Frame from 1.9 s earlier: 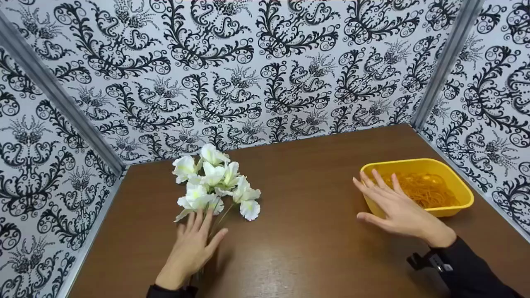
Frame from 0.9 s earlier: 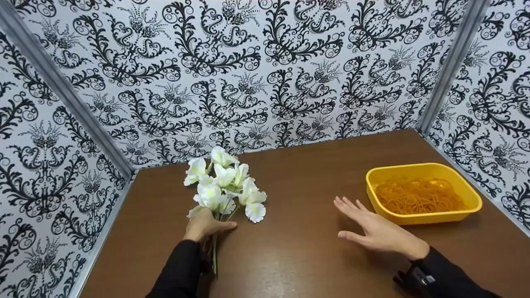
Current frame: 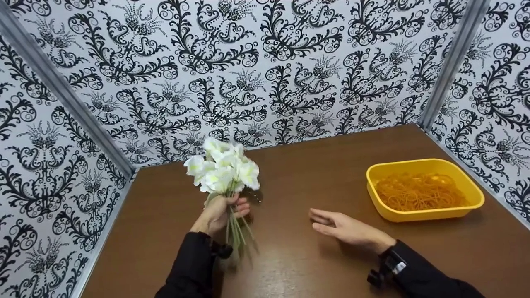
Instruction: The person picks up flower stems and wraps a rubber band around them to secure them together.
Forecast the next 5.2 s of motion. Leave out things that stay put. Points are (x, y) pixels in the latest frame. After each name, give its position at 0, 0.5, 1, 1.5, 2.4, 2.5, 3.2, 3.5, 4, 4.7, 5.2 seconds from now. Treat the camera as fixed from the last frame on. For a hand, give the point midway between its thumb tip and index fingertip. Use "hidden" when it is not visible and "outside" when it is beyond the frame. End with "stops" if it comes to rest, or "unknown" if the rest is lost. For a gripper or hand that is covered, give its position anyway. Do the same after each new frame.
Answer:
bunch of white flowers: (226, 182) (244, 170) (259, 165) (263, 167) (247, 180) (247, 180) (218, 183) stops
left hand: (241, 199) (263, 184) (283, 188) (289, 190) (263, 193) (262, 193) (237, 190) stops
right hand: (314, 220) (302, 223) (292, 226) (297, 224) (293, 241) (293, 242) (331, 221) (376, 193) (392, 205) (398, 192) (384, 180)

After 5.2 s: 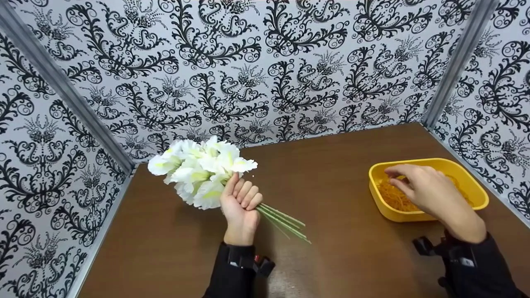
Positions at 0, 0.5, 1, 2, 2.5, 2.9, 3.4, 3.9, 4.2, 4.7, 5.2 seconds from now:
bunch of white flowers: (216, 181) (216, 181) (218, 182) (227, 181) (235, 181) (242, 179) (240, 179) (219, 187) (202, 190) (194, 189) (212, 182)
orange rubber band: hidden (357, 207) (322, 231) (301, 227) (294, 219) (306, 218) (304, 216) (293, 223) (275, 221) (275, 229) (294, 214)
left hand: (237, 186) (237, 186) (239, 187) (249, 189) (258, 190) (264, 193) (263, 193) (242, 193) (227, 194) (224, 194) (243, 193)
right hand: (388, 180) (362, 202) (323, 223) (303, 222) (299, 214) (304, 197) (303, 192) (282, 223) (271, 240) (287, 260) (301, 202)

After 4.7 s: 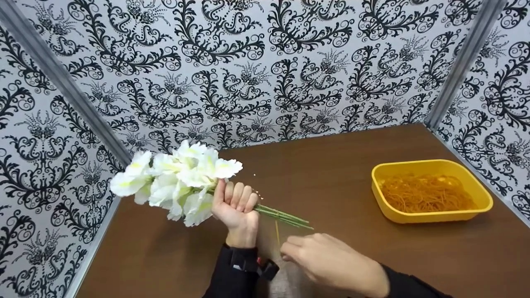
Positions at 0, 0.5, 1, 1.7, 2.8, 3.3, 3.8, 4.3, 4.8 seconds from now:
bunch of white flowers: (195, 188) (214, 181) (229, 186) (191, 188) (195, 190) (188, 187) (220, 181) (199, 193) (172, 194)
orange rubber band: (277, 229) (296, 214) (307, 238) (278, 228) (281, 224) (278, 226) (293, 232) (281, 231) (269, 222)
left hand: (226, 193) (245, 193) (258, 202) (225, 194) (227, 196) (223, 196) (246, 200) (226, 201) (214, 200)
right hand: (289, 261) (304, 202) (290, 218) (293, 254) (272, 258) (288, 249) (301, 213) (273, 237) (269, 259)

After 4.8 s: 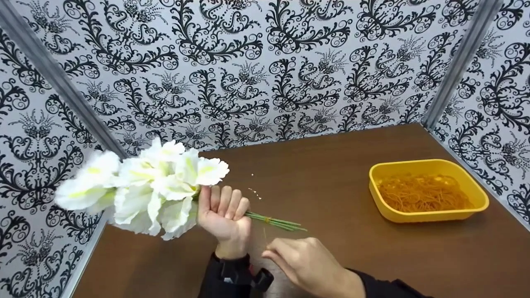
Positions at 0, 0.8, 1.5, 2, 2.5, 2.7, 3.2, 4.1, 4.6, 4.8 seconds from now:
bunch of white flowers: (170, 195) (164, 187) (170, 185) (197, 183) (212, 186) (212, 188) (224, 179) (279, 167) (314, 166) (309, 170)
orange rubber band: (267, 222) (271, 225) (268, 224) (276, 231) (292, 236) (288, 232) (291, 239) (303, 251) (313, 241) (314, 242)
left hand: (212, 200) (213, 200) (209, 197) (225, 196) (242, 199) (240, 197) (251, 195) (310, 202) (316, 218) (315, 219)
right hand: (268, 259) (303, 234) (314, 236) (298, 231) (292, 233) (290, 236) (293, 249) (308, 260) (315, 246) (317, 245)

